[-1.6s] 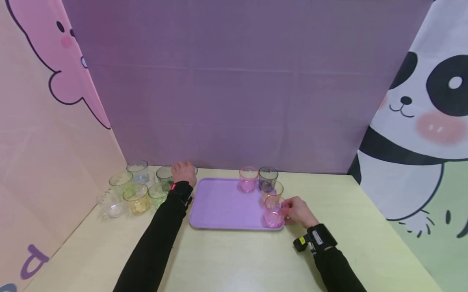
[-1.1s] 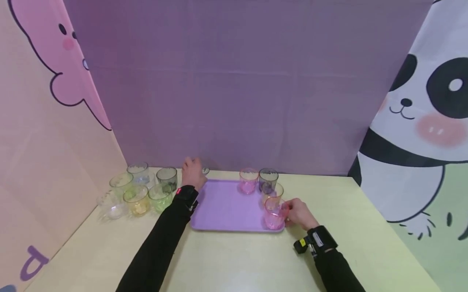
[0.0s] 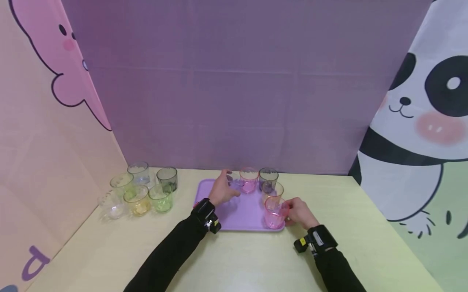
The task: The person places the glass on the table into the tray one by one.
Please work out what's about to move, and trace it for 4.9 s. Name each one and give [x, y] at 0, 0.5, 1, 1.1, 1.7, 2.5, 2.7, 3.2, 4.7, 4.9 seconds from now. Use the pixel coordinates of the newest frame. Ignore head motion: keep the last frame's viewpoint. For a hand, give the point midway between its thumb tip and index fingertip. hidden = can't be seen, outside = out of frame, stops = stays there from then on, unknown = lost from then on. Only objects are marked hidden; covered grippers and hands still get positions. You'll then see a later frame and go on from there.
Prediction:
blue glass: [235, 182] [242, 189] [247, 192] [247, 193] [249, 195] stops
left hand: [237, 183] [243, 187] [248, 189] [249, 190] [250, 191] [252, 191] [251, 191] [245, 193] [196, 185] [186, 183]

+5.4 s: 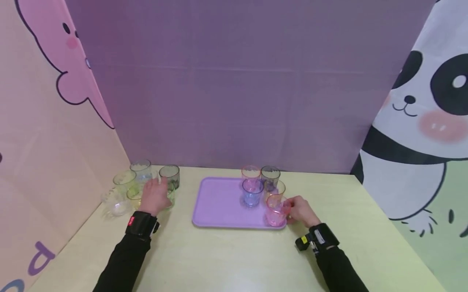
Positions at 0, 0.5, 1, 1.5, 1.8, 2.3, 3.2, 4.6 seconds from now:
green glass: [167, 195] [172, 194] [188, 191] [201, 193] [203, 191] [220, 192] [249, 209] [253, 209]
left hand: [168, 190] [173, 192] [191, 188] [203, 186] [205, 184] [224, 189] [252, 206] [254, 208]

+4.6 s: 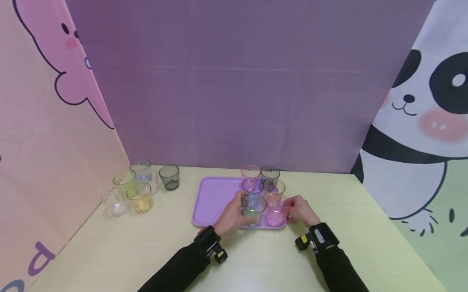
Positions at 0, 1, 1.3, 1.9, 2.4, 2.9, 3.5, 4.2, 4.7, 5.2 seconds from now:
dark gray glass: [170, 178] [170, 178] [170, 178] [170, 178] [170, 177] [171, 176] [183, 175] [196, 172] [219, 174] [227, 177]
left hand: [254, 208] [234, 192] [227, 187] [200, 173] [178, 170] [174, 169] [181, 171] [198, 169] [222, 171] [230, 174]

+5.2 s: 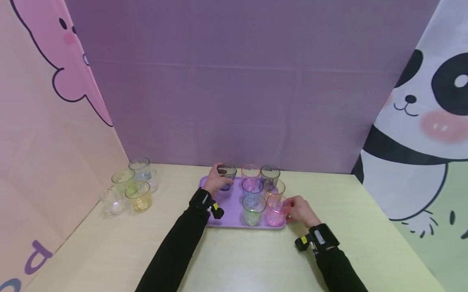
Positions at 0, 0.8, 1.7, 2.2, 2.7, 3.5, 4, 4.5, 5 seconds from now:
left hand: [229, 173] [233, 174] [232, 174] [233, 175] [229, 177] [220, 179] [209, 181] [198, 184] [180, 183]

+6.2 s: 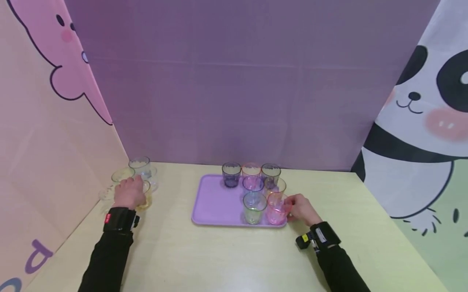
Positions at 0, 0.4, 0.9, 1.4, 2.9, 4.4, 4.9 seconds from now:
yellow glass: [144, 195] [146, 194] [154, 189] [165, 183] [221, 187] [232, 190] [231, 191]
left hand: [143, 190] [145, 189] [156, 188] [165, 180] [228, 184] [234, 186] [234, 186]

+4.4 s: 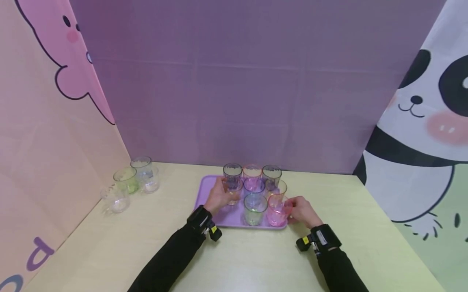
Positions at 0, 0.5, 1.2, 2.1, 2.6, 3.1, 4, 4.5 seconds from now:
clear glass: [148, 179] [148, 179] [148, 179] [150, 177] [151, 176] [152, 175] [159, 178] [163, 178]
left hand: [235, 187] [234, 187] [208, 182] [166, 169] [156, 177] [158, 178] [159, 178] [165, 174]

